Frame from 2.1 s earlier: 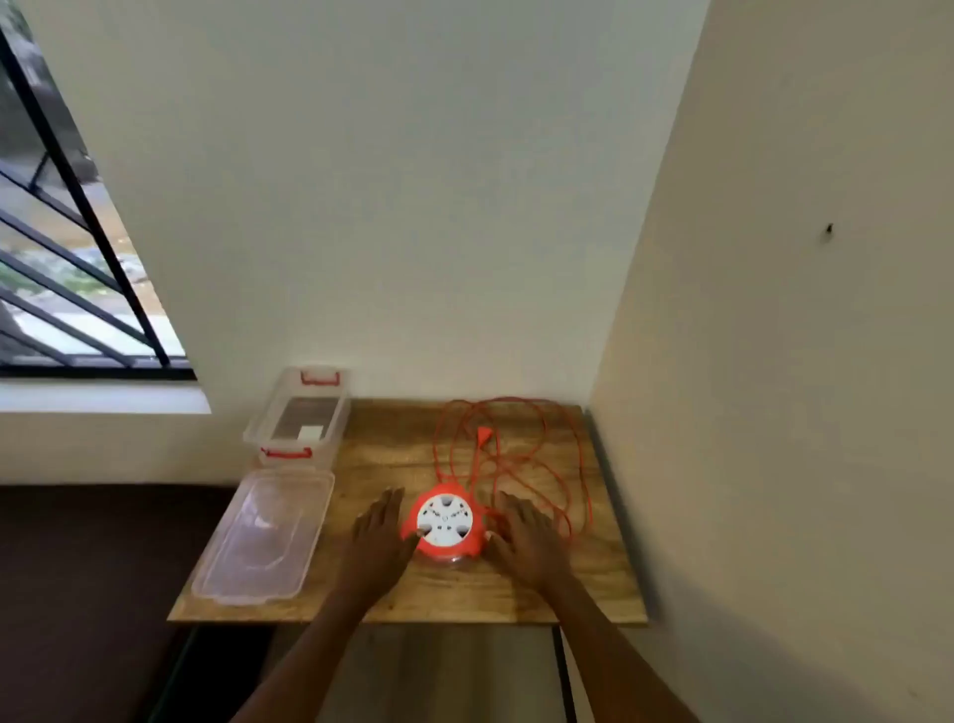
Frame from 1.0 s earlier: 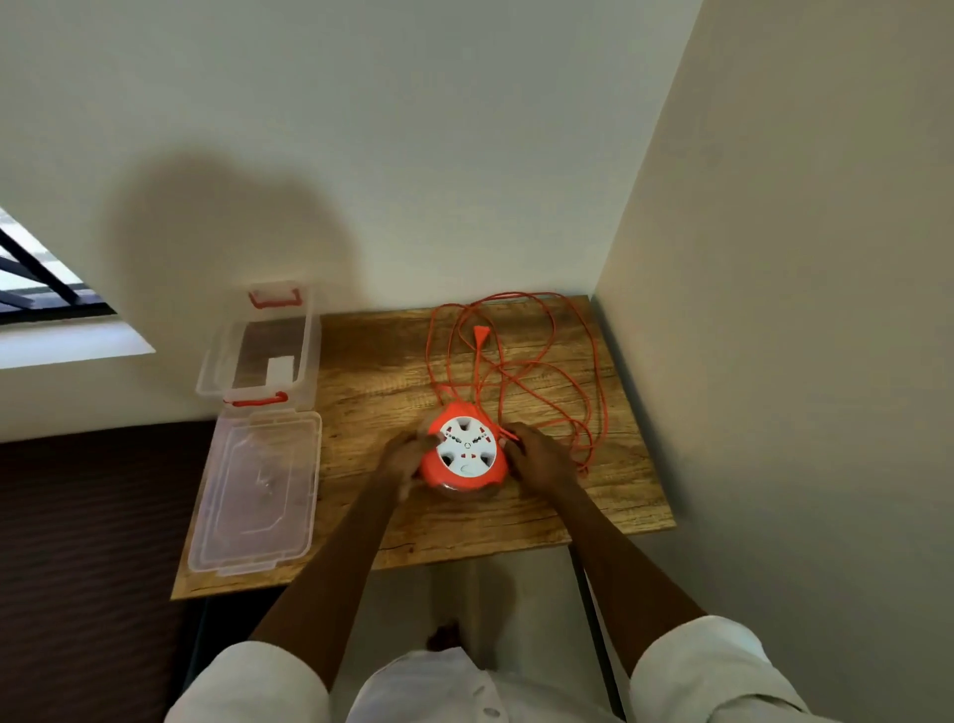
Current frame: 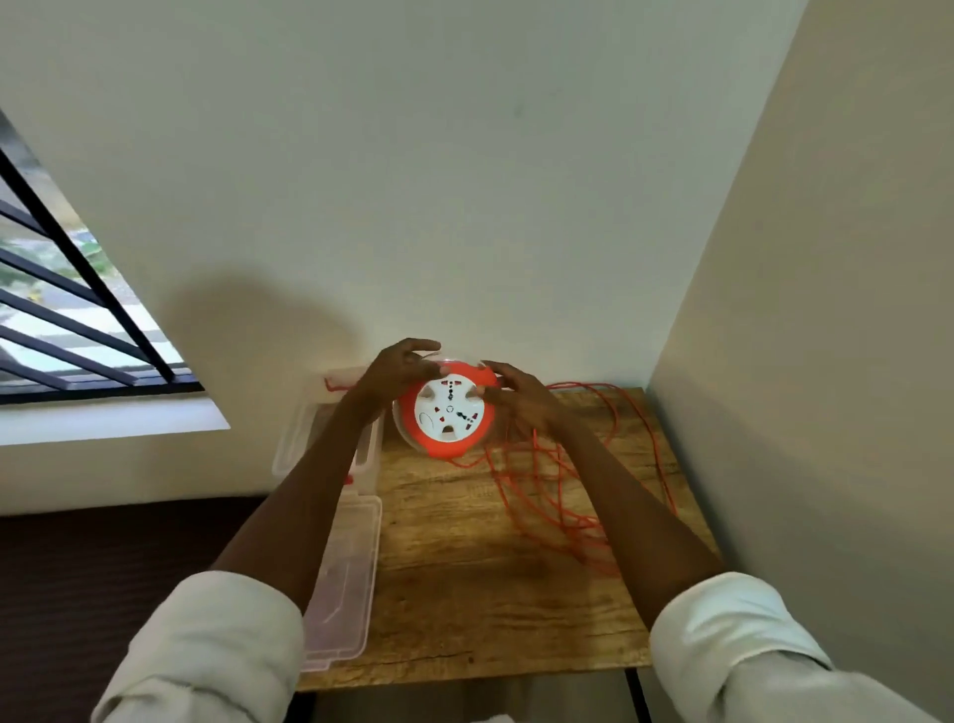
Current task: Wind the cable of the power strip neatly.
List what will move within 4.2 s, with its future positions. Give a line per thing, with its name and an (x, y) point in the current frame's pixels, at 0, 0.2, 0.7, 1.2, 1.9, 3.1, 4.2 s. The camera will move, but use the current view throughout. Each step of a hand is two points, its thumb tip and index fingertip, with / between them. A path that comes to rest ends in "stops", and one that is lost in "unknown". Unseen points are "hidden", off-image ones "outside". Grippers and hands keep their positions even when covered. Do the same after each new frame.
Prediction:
orange and white power strip reel with cable: (449, 408) (456, 380) (507, 332) (511, 386) (516, 305) (489, 333) (564, 342)
left hand: (447, 367)/(441, 348) (449, 334)/(442, 320) (468, 343)/(471, 343) (447, 363)/(448, 369) (517, 327)/(513, 324) (463, 317)/(462, 323) (545, 355)/(533, 341)
right hand: (477, 392)/(480, 371) (477, 362)/(481, 352) (521, 343)/(529, 341) (524, 372)/(532, 360) (526, 279)/(526, 261) (534, 358)/(489, 341) (560, 316)/(580, 341)

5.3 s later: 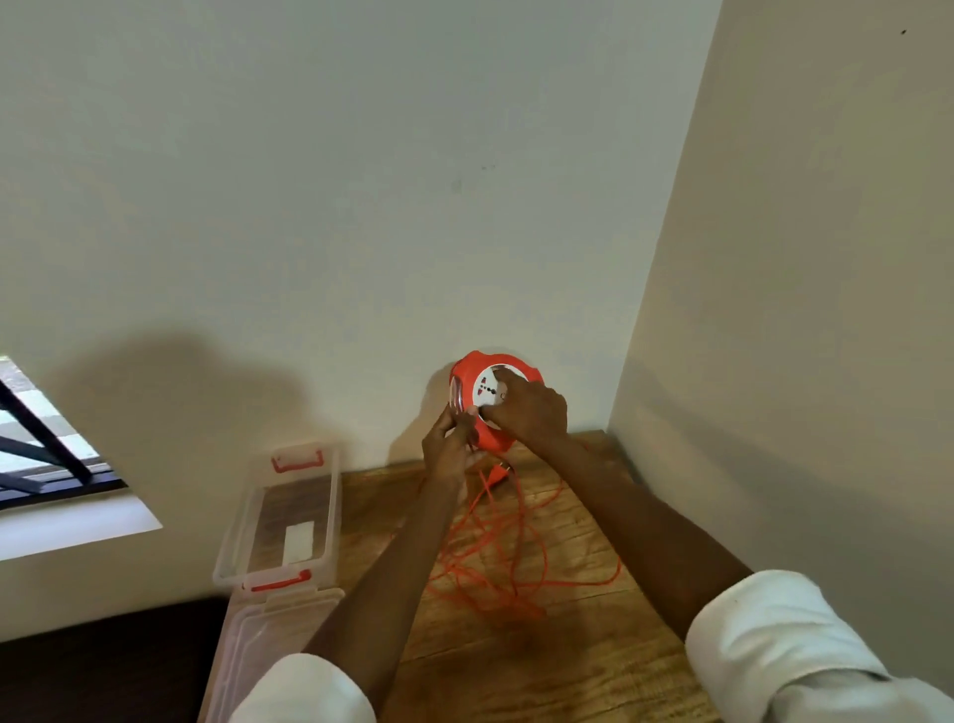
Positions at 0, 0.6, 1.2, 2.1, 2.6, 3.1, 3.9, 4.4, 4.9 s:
orange and white power strip reel with cable: (496, 397) (481, 410) (502, 443) (513, 402) (480, 423) (499, 422) (501, 400) (505, 424) (514, 407)
left hand: (475, 413)/(474, 406) (455, 421)/(453, 418) (465, 440)/(471, 442) (497, 428)/(488, 413) (446, 408)/(453, 411) (469, 426)/(471, 432) (469, 426)/(463, 431) (474, 409)/(479, 408) (490, 440)/(497, 433)
right hand: (483, 404)/(497, 368) (513, 410)/(501, 401) (534, 455)/(496, 459) (507, 387)/(520, 404) (526, 448)/(482, 429) (531, 444)/(488, 422) (522, 391)/(526, 399) (542, 437)/(498, 431) (517, 424)/(504, 386)

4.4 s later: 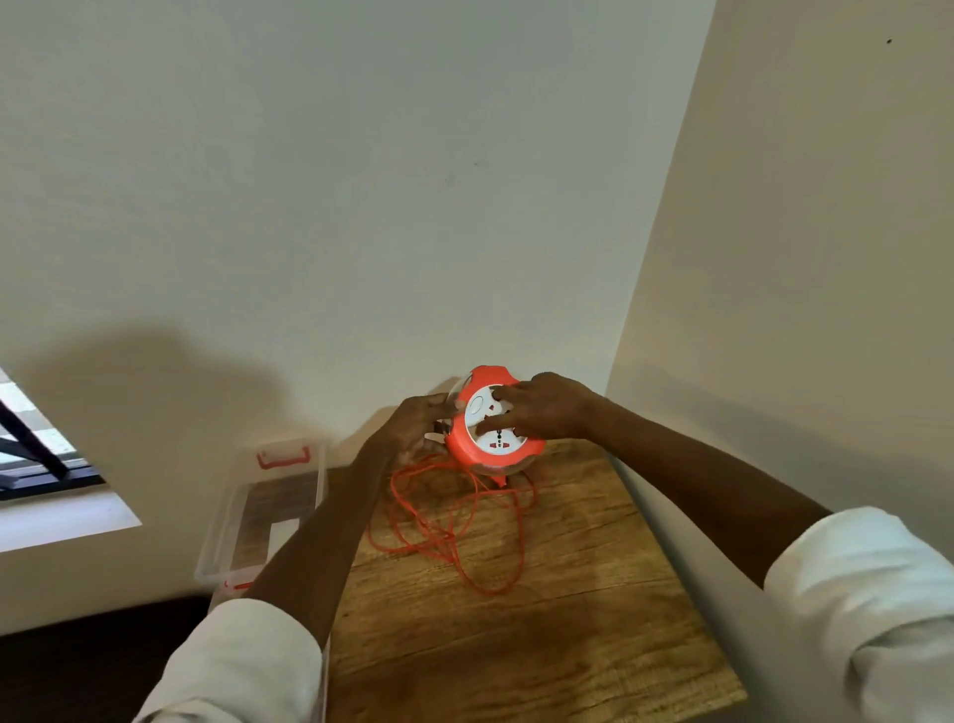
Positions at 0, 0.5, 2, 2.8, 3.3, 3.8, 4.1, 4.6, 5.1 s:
orange and white power strip reel with cable: (495, 420) (504, 403) (497, 406) (490, 385) (474, 408) (486, 418) (496, 417) (503, 425) (479, 422)
left hand: (464, 405)/(468, 404) (480, 435)/(487, 429) (472, 404)/(469, 399) unknown
right hand: (532, 434)/(488, 427) (507, 421)/(494, 382) (508, 435)/(481, 396) (500, 375)/(502, 380) (516, 426)/(467, 403) (524, 446)/(468, 416) (518, 456)/(483, 416) (489, 404)/(514, 409) (508, 399)/(513, 388)

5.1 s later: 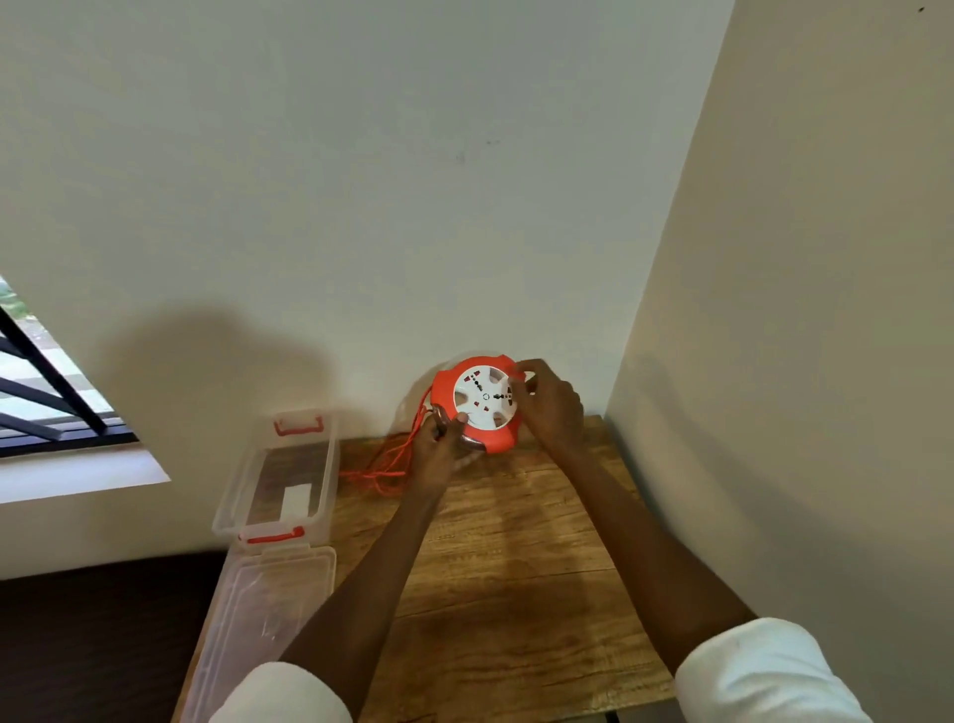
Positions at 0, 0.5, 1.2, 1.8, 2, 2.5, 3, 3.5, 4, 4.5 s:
orange and white power strip reel with cable: (481, 400) (491, 404) (532, 397) (521, 423) (518, 431) (513, 419) (496, 433) (471, 417) (440, 371) (440, 365)
left hand: (468, 416)/(461, 410) (411, 401)/(427, 422) (441, 447)/(436, 450) (479, 384)/(464, 400) (483, 377)/(480, 388) (482, 396)/(483, 377) (480, 415)/(481, 408) (448, 401)/(448, 394) (406, 369)/(406, 375) (405, 371)/(408, 374)
right hand: (510, 379)/(517, 369) (509, 379)/(511, 376) (538, 366)/(539, 351) (507, 407)/(498, 375) (498, 416)/(501, 368) (500, 402)/(513, 376) (509, 396)/(505, 388) (545, 404)/(538, 398) (530, 457)/(528, 454) (518, 430)/(513, 409)

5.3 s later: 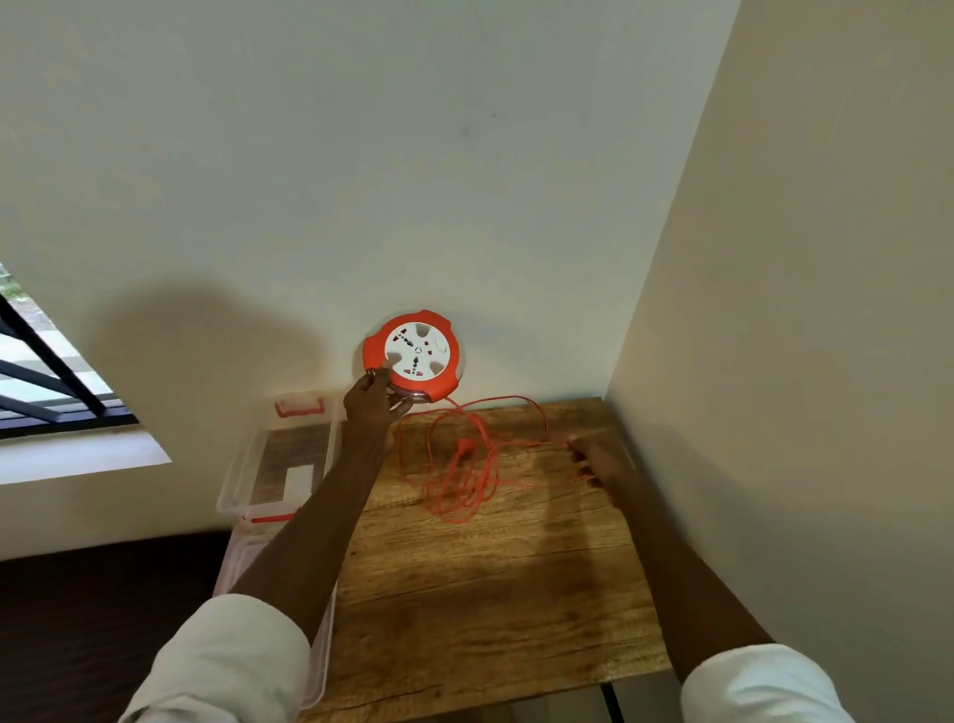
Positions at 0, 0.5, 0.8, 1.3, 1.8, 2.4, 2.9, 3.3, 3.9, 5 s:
orange and white power strip reel with cable: (414, 355) (440, 387) (423, 400) (425, 409) (429, 432) (480, 469) (500, 467) (535, 456) (592, 397) (637, 439)
left hand: (394, 365)/(389, 369) (415, 401)/(412, 402) (396, 413)/(399, 415) (395, 421)/(396, 423) (405, 433)/(403, 441) (446, 462)/(451, 471) (468, 462)/(476, 469) (491, 429)/(501, 400) (519, 517)/(520, 496) (437, 468)/(448, 460)
right hand: (572, 442)/(565, 453) (494, 432)/(482, 460) (493, 449)/(485, 456) (480, 448)/(470, 451) (489, 448)/(476, 431) (480, 461)/(469, 445) (516, 438)/(520, 434) (534, 435)/(532, 412) (604, 403)/(618, 395) (655, 440)/(668, 428)

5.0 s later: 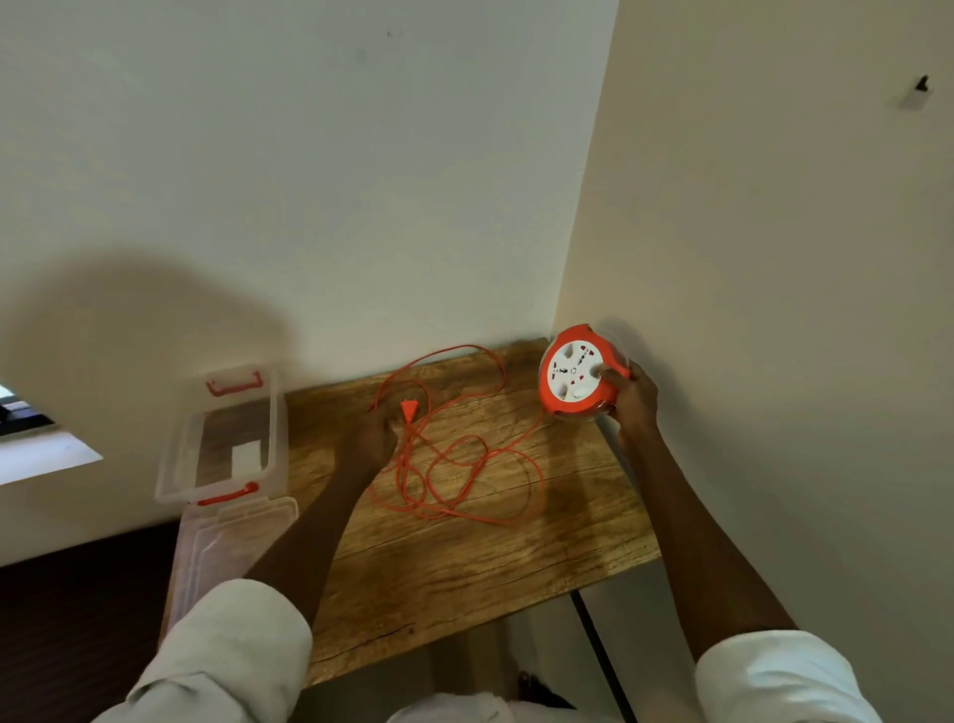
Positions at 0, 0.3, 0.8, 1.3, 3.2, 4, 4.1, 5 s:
orange and white power strip reel with cable: (577, 371) (568, 377) (584, 403) (587, 414) (437, 398) (386, 368) (387, 364) (414, 285)
left hand: (386, 425)/(397, 415) (408, 469)/(397, 473) (497, 493)/(486, 484) (509, 492)/(502, 488) (414, 394)/(406, 378) (364, 319)/(369, 334) (355, 314)/(360, 315) (390, 312)/(382, 299)
right hand: (593, 370)/(605, 357) (580, 379)/(592, 367) (595, 410)/(609, 398) (598, 428)/(612, 411) (502, 385)/(490, 380) (398, 336)/(396, 314) (401, 332)/(401, 312) (435, 298)/(462, 271)

